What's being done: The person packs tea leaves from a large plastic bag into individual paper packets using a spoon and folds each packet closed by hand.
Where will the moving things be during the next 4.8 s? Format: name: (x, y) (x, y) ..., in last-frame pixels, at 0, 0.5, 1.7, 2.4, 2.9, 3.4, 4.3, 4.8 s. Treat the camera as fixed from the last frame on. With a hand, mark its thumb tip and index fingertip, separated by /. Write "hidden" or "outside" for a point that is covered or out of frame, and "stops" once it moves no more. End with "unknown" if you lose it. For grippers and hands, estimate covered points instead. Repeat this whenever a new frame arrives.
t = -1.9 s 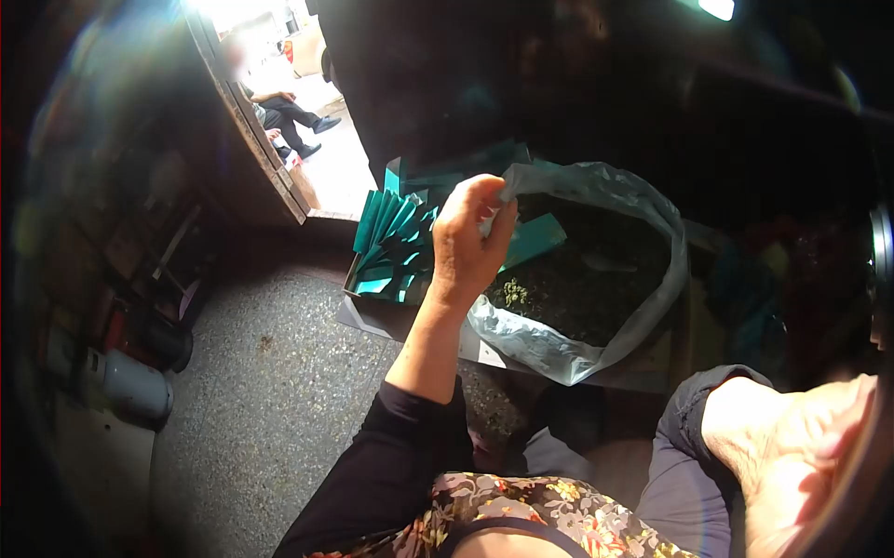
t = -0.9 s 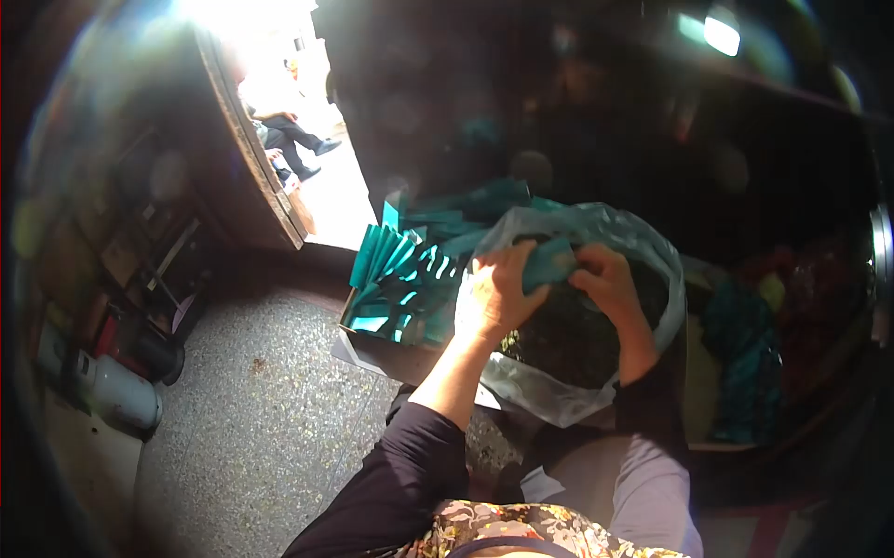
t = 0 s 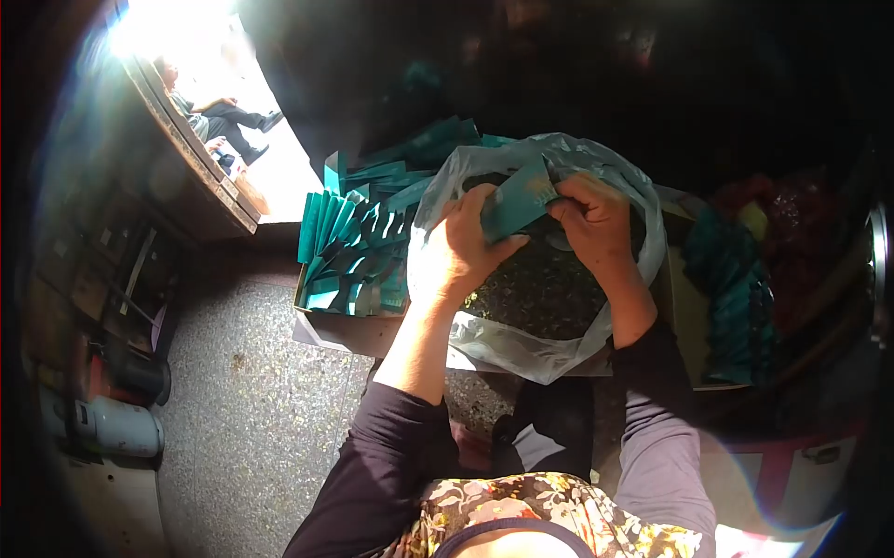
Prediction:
teal paper tea packet: (518, 199) (491, 196) (474, 193) (488, 205) (484, 203) (482, 204) (484, 207) (497, 215)
small clear spoon: (569, 246) (569, 246) (569, 246) hidden hidden (567, 243) (549, 240) (567, 217)
left hand: (516, 239)/(487, 190) (489, 229)/(459, 182) (484, 222)/(449, 191) (503, 236)/(477, 190) (493, 237)/(467, 191) (490, 239)/(463, 193) (491, 245)/(467, 200) (494, 250)/(474, 204)
right hand: (554, 204)/(553, 196) (537, 200)/(526, 176) (550, 144)/(540, 121) (518, 213)/(506, 193) (527, 215)/(518, 192) (594, 251)/(589, 230) (563, 227)/(556, 231) (588, 203)/(578, 208)

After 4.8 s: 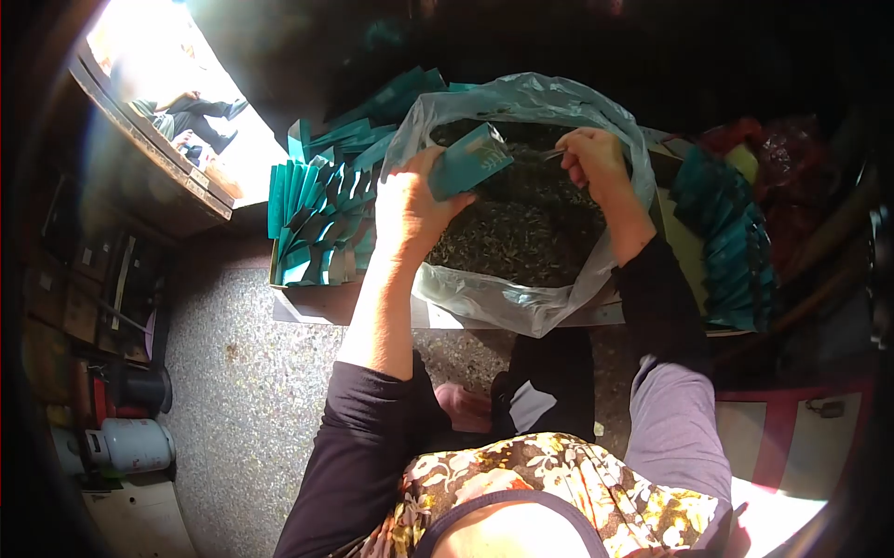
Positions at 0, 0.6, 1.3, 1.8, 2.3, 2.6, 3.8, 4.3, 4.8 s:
small clear spoon: (545, 158) (525, 141) (520, 170) (528, 161) (531, 135) (500, 130) (553, 130) (502, 128) (525, 114)
right hand: (567, 141)/(556, 148) (545, 127)/(534, 132) (533, 147)/(527, 145) (552, 147)/(541, 152) (557, 115)/(546, 122) (518, 118)/(500, 118) (576, 115)/(563, 121) (513, 116)/(503, 120) (567, 104)/(557, 99)

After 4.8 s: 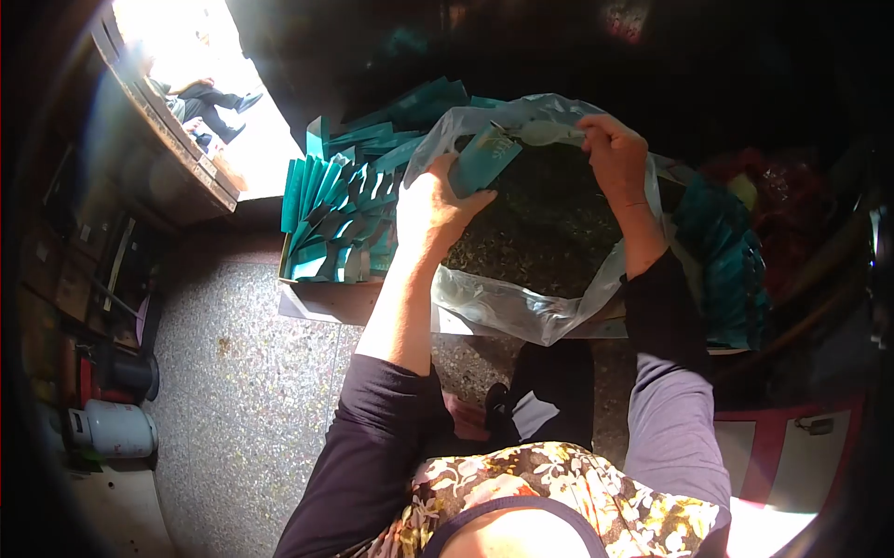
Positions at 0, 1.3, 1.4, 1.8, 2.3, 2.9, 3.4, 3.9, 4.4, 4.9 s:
teal paper tea packet: (483, 160) (499, 164) (495, 161) (490, 152) (489, 150) (473, 147) (492, 154) (485, 146) (491, 143) (522, 151)
small clear spoon: (549, 133) (545, 139) (537, 136) (527, 122) (540, 102) (530, 187) (557, 113) (523, 116) (562, 207) hidden
left hand: (490, 192)/(455, 158) (497, 199)/(463, 159) (495, 196)/(461, 157) (497, 187)/(457, 147) (500, 188)/(460, 151) (487, 184)/(450, 149) (497, 190)/(459, 150) (495, 182)/(455, 150) (512, 177)/(480, 135) (547, 190)/(515, 142)
right hand: (590, 127)/(581, 121) (570, 130)/(556, 134) (561, 125)/(546, 129) (548, 115)/(533, 110) (592, 103)/(569, 93) (554, 176)/(543, 180) (610, 103)/(594, 103) (554, 105)/(535, 98) (586, 199)/(584, 200) (550, 153)/(534, 121)

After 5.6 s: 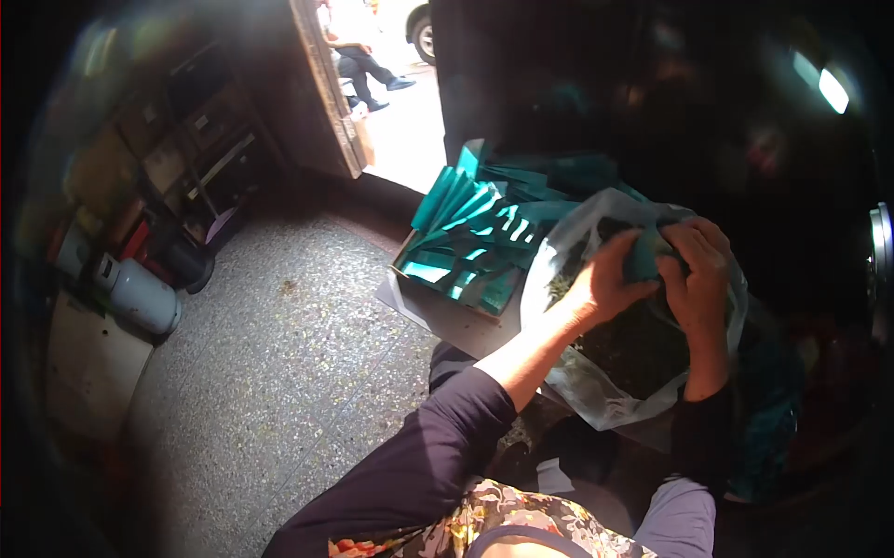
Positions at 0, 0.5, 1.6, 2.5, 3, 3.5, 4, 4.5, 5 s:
teal paper tea packet: (647, 254) (651, 247) (653, 260) (778, 380) (770, 373) (769, 375) (780, 354) hidden hidden
left hand: (651, 286)/(637, 229) (652, 288)/(639, 231) (646, 288)/(644, 254) (662, 312)/(657, 262) (661, 306)/(657, 263) (657, 305)/(658, 267) (622, 253)/(613, 221) (600, 260)/(595, 252) (573, 299)/(559, 291)
right hand: (668, 256)/(668, 233) (685, 258)/(685, 233) (689, 266)/(688, 254) (788, 370)/(788, 366) (781, 371)/(782, 369) (778, 375)/(782, 369) (785, 350)/(796, 332) (652, 247)/(644, 235) (610, 155)/(613, 142)

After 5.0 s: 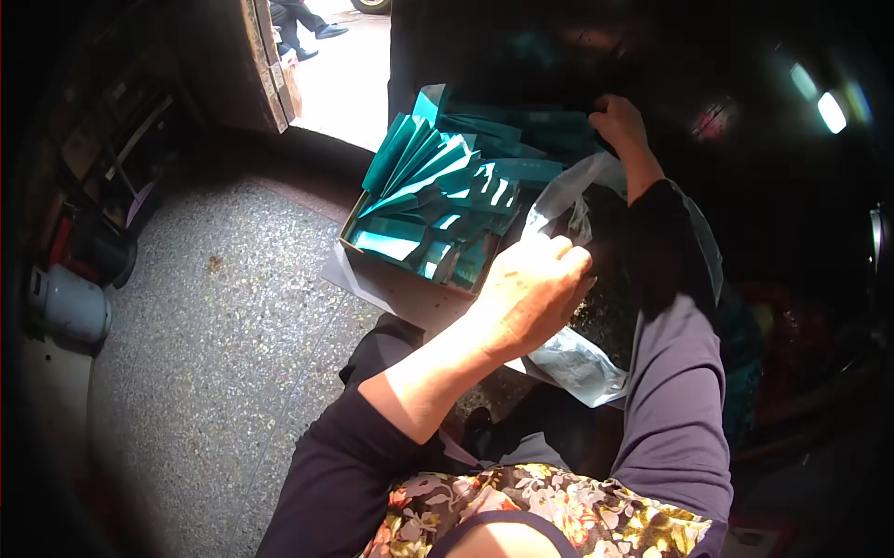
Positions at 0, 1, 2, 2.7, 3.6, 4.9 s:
teal paper tea packet: (427, 106) (426, 110) (560, 103) (659, 284) (650, 251) (570, 177)
small clear spoon: (638, 280) (638, 280) (638, 280) (638, 280) (638, 280) (626, 264)
left hand: (587, 284)/(573, 276) (506, 310)/(495, 288) (557, 242)/(553, 197) (647, 326)/(655, 253) (634, 295)/(623, 231) (582, 218)/(556, 180)
right hand: (595, 116)/(598, 103) (433, 87)/(435, 79) (615, 93)/(609, 81) (699, 296)/(704, 295) (706, 287)/(707, 260) (650, 281)/(647, 271)

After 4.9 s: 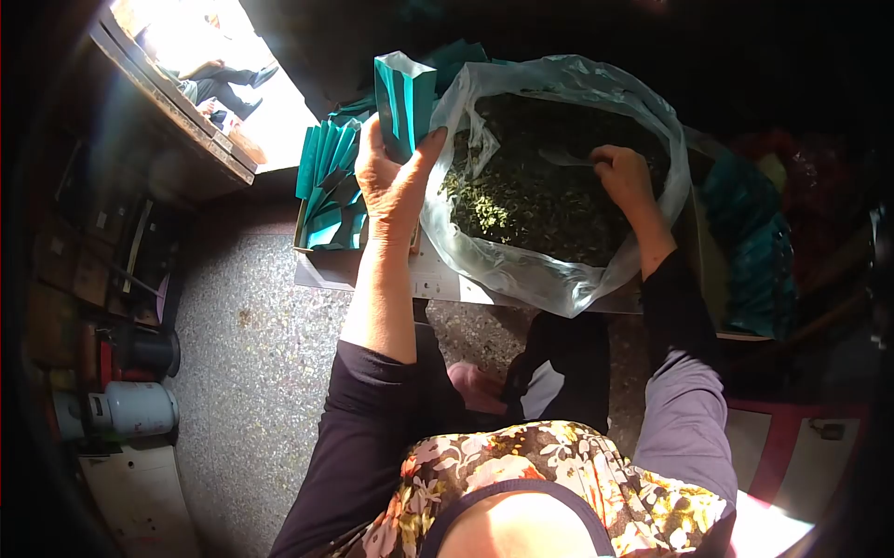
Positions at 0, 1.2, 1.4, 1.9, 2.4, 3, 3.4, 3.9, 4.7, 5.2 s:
teal paper tea packet: (404, 106) (505, 134) (510, 135) (524, 138) (530, 134) (502, 127) (505, 133) (510, 135) (522, 133) (499, 129)
small clear spoon: (568, 158) (562, 167) (574, 157) (597, 120) hidden hidden hidden (585, 142) (580, 137) (578, 134)
left hand: (441, 134)/(406, 115) (506, 171)/(468, 121) (513, 173)/(478, 122) (526, 175)/(488, 124) (528, 176)/(494, 123) (503, 171)/(466, 132) (507, 170)/(468, 136) (514, 171)/(478, 128) (527, 174)/(486, 124) (508, 164)/(469, 123)
right hand: (598, 164)/(592, 156) (581, 166)/(569, 165) (594, 152)/(582, 150) (627, 109)/(612, 104) (578, 114)/(569, 110) (618, 134)/(613, 134) (575, 161)/(570, 159) (612, 143)/(596, 139) (570, 109)/(554, 106) (594, 129)/(584, 123)

